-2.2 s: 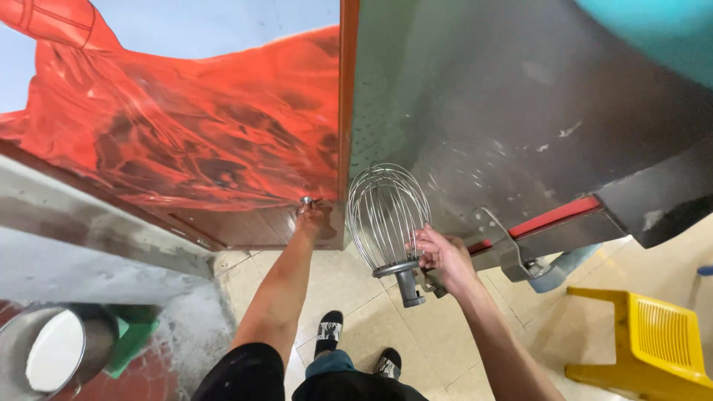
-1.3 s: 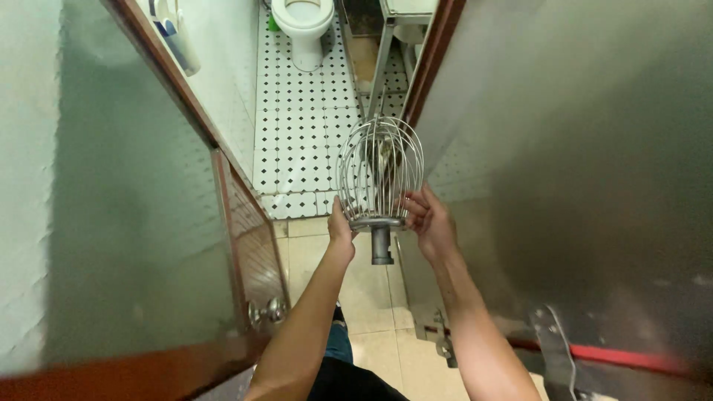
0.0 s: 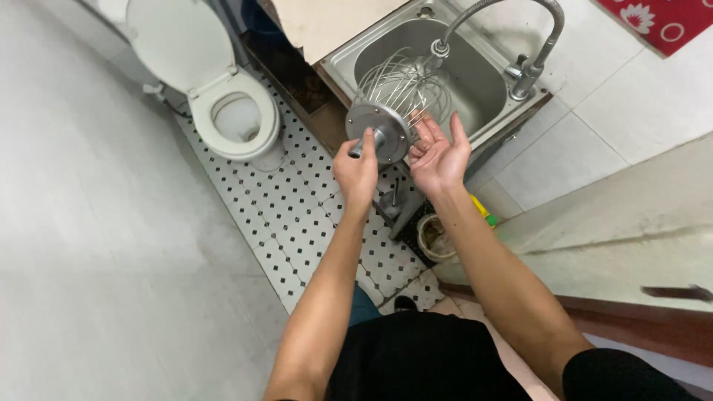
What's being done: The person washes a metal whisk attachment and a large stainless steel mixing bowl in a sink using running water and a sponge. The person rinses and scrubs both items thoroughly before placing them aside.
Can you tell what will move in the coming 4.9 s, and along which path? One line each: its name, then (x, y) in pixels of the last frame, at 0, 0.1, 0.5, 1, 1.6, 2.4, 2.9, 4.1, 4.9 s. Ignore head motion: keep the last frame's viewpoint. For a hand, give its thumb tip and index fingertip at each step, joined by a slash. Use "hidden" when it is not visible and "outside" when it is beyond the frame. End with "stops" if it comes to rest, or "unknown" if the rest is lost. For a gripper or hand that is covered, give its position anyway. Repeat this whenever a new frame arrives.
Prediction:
metal whisk attachment: (396, 102) (401, 81) (408, 85) (420, 104) (409, 116) (414, 134) (407, 132) (408, 39) (406, 48)
chrome faucet lever: (517, 67) (517, 67) (517, 67) (510, 64) (510, 51) stops
left hand: (370, 128)/(363, 139) (374, 97)/(367, 111) (389, 63)/(378, 83) (390, 77)/(397, 73) (432, 76)/(442, 83) (416, 76)/(430, 85) (404, 83)/(401, 88) (409, 11)/(406, 16) (414, 17)/(413, 21)
right hand: (456, 114)/(422, 112) (452, 99)/(427, 96) (443, 97)/(440, 94) (470, 79)/(516, 56) (450, 80)/(452, 72) (408, 69)/(408, 73) (408, 112)/(414, 100) (436, 104)/(464, 100) (418, 41)/(423, 43)

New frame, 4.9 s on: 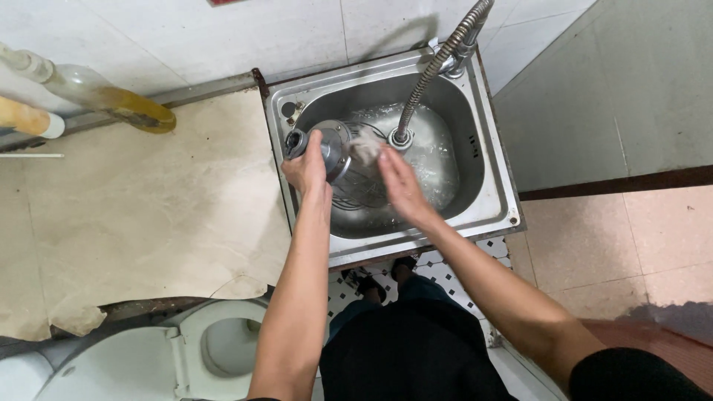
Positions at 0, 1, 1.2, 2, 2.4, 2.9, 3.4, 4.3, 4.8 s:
metal whisk attachment: (343, 159) (318, 148) (302, 149) (288, 152) (285, 148) (259, 157) (264, 172) (283, 162) (280, 161)
white dishcloth sponge: (367, 149) (411, 170) (394, 203) (352, 117) (365, 153) (381, 211) (269, 160) (442, 95) (434, 65)
left hand: (316, 132)/(309, 132) (260, 137)/(260, 131) (238, 137)/(243, 129) (213, 141)/(224, 133) (210, 130)/(217, 126) (181, 162)/(189, 151) (221, 165)/(230, 154) (208, 157)/(217, 148) (205, 159)/(214, 148)
right hand: (379, 155)/(369, 145) (400, 177)/(410, 160) (395, 210)/(387, 193) (340, 117)/(339, 136) (377, 140)/(369, 147) (379, 211)/(378, 199) (266, 167)/(272, 145) (442, 100)/(450, 78) (439, 67)/(443, 47)

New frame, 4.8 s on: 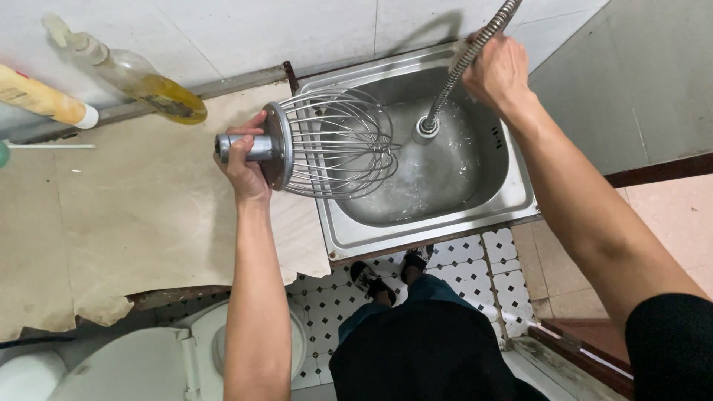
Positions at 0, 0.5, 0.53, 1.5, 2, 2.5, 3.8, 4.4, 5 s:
white dishcloth sponge: (462, 58) (428, 192) (423, 187) (388, 130) (402, 148) (410, 187) (406, 162) (413, 167) (314, 118)
left hand: (249, 141)/(257, 132) (235, 134)/(252, 134) (234, 136)/(250, 136) (246, 132)/(256, 130) (263, 126)/(271, 122) (235, 141)/(249, 136) (250, 118)/(255, 118) (255, 127)/(260, 110) (263, 131)/(270, 121)
right hand: (467, 59)/(471, 41) (412, 187)/(412, 165) (409, 188)/(409, 170) (399, 114)/(390, 139) (410, 133)/(409, 144) (405, 192)/(404, 178) (406, 138)/(408, 162) (416, 178)/(413, 157) (300, 151)/(314, 115)

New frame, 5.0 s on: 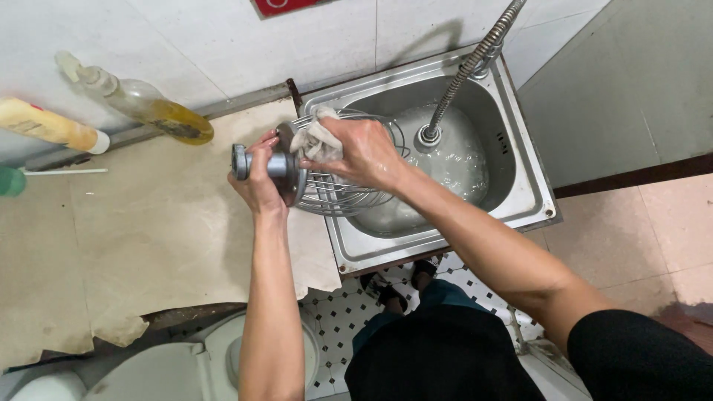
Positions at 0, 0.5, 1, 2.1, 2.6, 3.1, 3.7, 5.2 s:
metal whisk attachment: (323, 170) (340, 160) (310, 159) (322, 168) (330, 159) (332, 168) (333, 188) (322, 184)
white dishcloth sponge: (315, 138) (427, 155) (410, 199) (362, 138) (425, 182) (424, 197) (350, 141) (345, 133)
left hand: (266, 153)/(272, 142) (273, 139)/(281, 133) (229, 159)/(244, 145) (254, 149)/(256, 135) (265, 137)/(266, 125) (264, 147)/(258, 127) (295, 167)/(295, 151) (280, 163)/(275, 138)
right hand: (303, 171)/(316, 135) (405, 168)/(406, 159) (408, 210)/(403, 195) (365, 124)/(363, 146) (426, 173)/(435, 180) (424, 206)/(417, 197) (331, 141)/(345, 145) (325, 140)/(330, 133)

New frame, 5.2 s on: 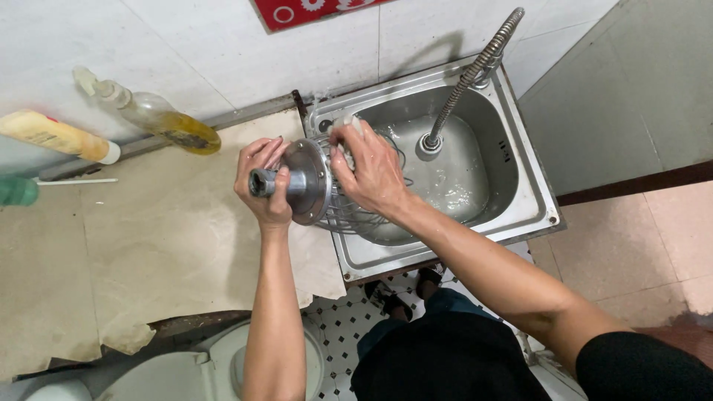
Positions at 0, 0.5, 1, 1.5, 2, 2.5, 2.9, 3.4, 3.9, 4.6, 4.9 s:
metal whisk attachment: (323, 186) (349, 186) (356, 181) (341, 175) (338, 192) (318, 175) (342, 175) (334, 175) (345, 179) (380, 186) (391, 179)
white dishcloth sponge: (346, 136) (381, 150) (426, 179) (431, 187) (360, 145) (426, 195) (418, 180) (419, 143) (405, 165) (466, 197) (467, 198)
left hand: (282, 165)/(278, 141) (292, 165)/(291, 157) (305, 159)/(308, 159) (290, 162)/(292, 162) (303, 164)/(304, 163) (249, 162)/(258, 155) (284, 155)/(277, 145) (282, 164)/(279, 150) (296, 159)/(295, 146) (342, 158)/(338, 163) (361, 142)/(349, 146)
right hand: (326, 143)/(331, 136) (377, 134)/(377, 153) (424, 170)/(423, 175) (425, 195)/(422, 191) (350, 147)/(359, 154) (418, 185)/(420, 185) (416, 163)/(400, 164) (419, 147)/(409, 132) (406, 143)/(394, 162) (454, 181)/(453, 154) (462, 114)/(483, 67)

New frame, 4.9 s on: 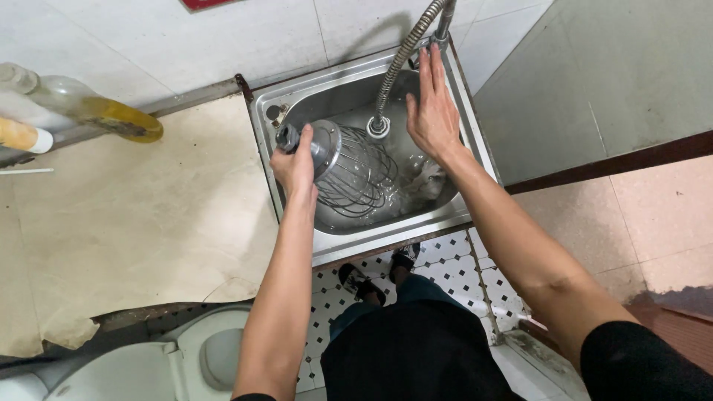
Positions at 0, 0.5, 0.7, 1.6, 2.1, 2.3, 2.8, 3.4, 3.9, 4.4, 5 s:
metal whisk attachment: (343, 165) (363, 171) (370, 175) (359, 158) (359, 163) (359, 163) (362, 149) (358, 146) (363, 153) (349, 150) (352, 154)
flexible faucet hose with spray head: (401, 56) (401, 56) (394, 68) (432, 89) (421, 80) (421, 80) (421, 80) (406, 83) (403, 64) (399, 61) (408, 75)
left hand: (308, 127)/(300, 131) (319, 131)/(305, 135) (333, 154)/(311, 170) (399, 206)/(398, 190) (419, 202)/(404, 174) (414, 181)/(404, 172) (367, 183)/(349, 172) (387, 183)/(390, 177) (349, 153)/(327, 125) (353, 176)/(314, 144) (343, 145)/(333, 149)
right hand: (411, 96)/(427, 47) (402, 71)/(405, 32) (384, 148)/(370, 114) (417, 164)/(414, 160) (427, 163)/(429, 132) (419, 164)/(416, 166) (421, 120)/(410, 125) (364, 150)/(361, 141) (355, 115)/(352, 106) (353, 111)/(350, 102) (363, 138)/(362, 132)

